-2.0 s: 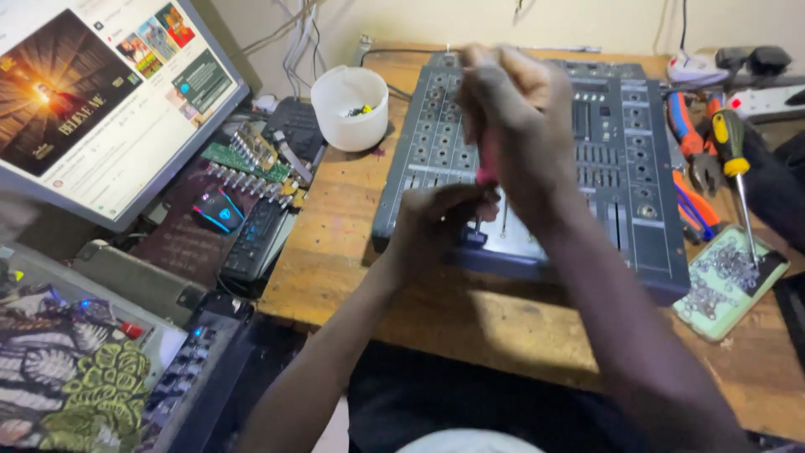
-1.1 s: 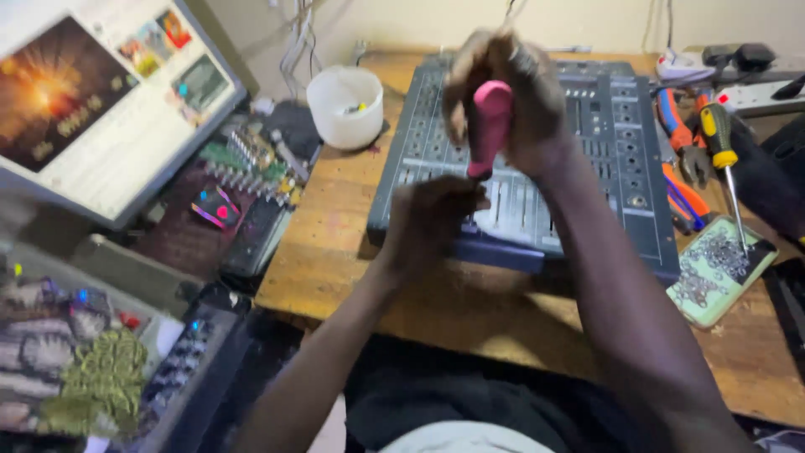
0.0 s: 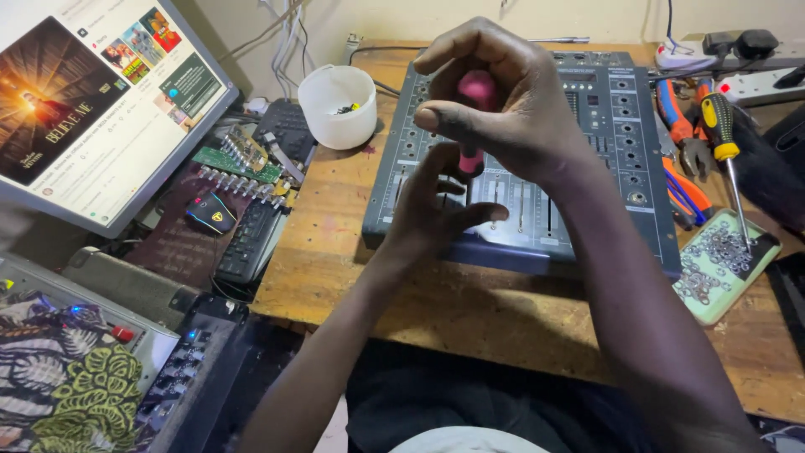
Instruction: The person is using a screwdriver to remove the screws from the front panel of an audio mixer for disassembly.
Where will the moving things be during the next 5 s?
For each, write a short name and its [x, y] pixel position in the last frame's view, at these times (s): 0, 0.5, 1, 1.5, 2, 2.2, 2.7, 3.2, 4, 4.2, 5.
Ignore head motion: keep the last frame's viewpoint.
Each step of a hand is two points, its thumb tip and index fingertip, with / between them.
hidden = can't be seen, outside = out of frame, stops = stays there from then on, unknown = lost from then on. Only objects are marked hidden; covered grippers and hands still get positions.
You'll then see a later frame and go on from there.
pink-handled screwdriver: [472, 148] [481, 149] [523, 154] [532, 163] [528, 165] [526, 164] [517, 160] [519, 155] [520, 151] [504, 149] [517, 146]
left hand: [505, 211]/[475, 161] [508, 194]/[473, 176] [514, 198]/[504, 190] [516, 208]/[511, 199] [517, 211]/[507, 202] [518, 209]/[504, 203] [516, 210]/[495, 202] [521, 210]/[495, 204] [512, 203]/[520, 180] [511, 205]/[501, 195] [516, 192]/[533, 177]
right hand: [417, 119]/[425, 72] [417, 92]/[434, 67] [479, 92]/[500, 67] [493, 100]/[510, 78] [480, 109]/[499, 84] [477, 110]/[492, 85] [471, 94]/[483, 77] [488, 86]/[484, 77] [500, 57]/[481, 63] [500, 49]/[463, 71] [487, 87]/[483, 73]

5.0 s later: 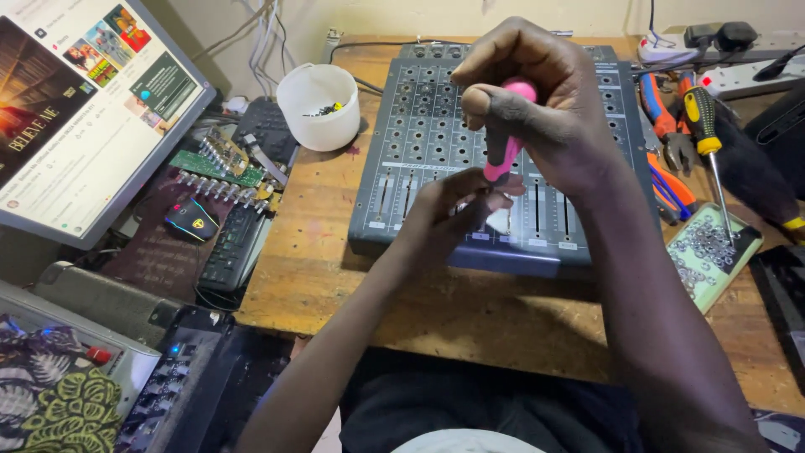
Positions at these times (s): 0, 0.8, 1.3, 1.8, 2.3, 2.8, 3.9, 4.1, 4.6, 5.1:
pink-handled screwdriver: [501, 154] [502, 154] [502, 152] [535, 150] [570, 161] [569, 163] [558, 162] [568, 169] [562, 173] [558, 189]
left hand: [501, 198]/[518, 182] [526, 211]/[485, 188] [523, 201]/[477, 196] [546, 198]/[501, 190] [568, 213]/[532, 201] [566, 216]/[532, 203] [545, 212]/[545, 195] [551, 212]/[542, 213] [552, 220]/[530, 210] [553, 231]/[501, 227]
right hand: [467, 96]/[463, 79] [464, 105]/[475, 71] [466, 102]/[479, 68] [513, 78]/[511, 59] [568, 88]/[560, 68] [565, 95]/[554, 70] [558, 48]/[530, 76] [621, 47]/[571, 113] [602, 70]/[553, 125] [605, 69]/[525, 102]

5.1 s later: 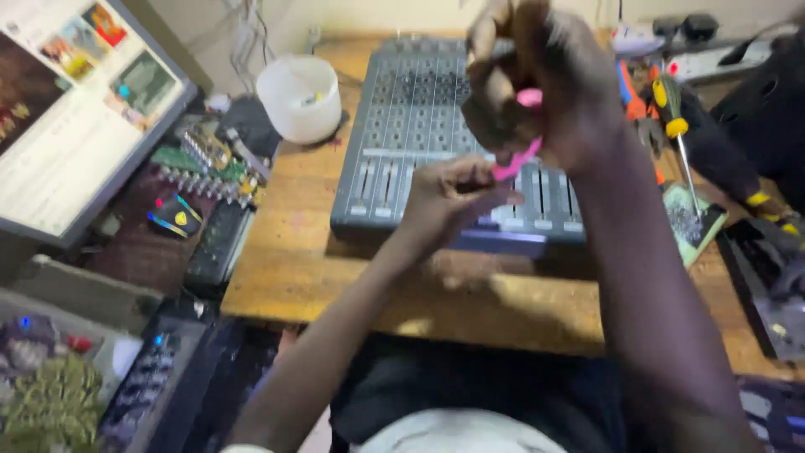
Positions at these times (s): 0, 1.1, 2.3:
pink-handled screwdriver: [516, 151] [504, 135] [541, 69]
left hand: [518, 199]/[470, 198] [522, 199]/[512, 175] [488, 180]/[497, 164]
right hand: [537, 20]/[475, 61] [458, 97]/[464, 65] [554, 15]/outside

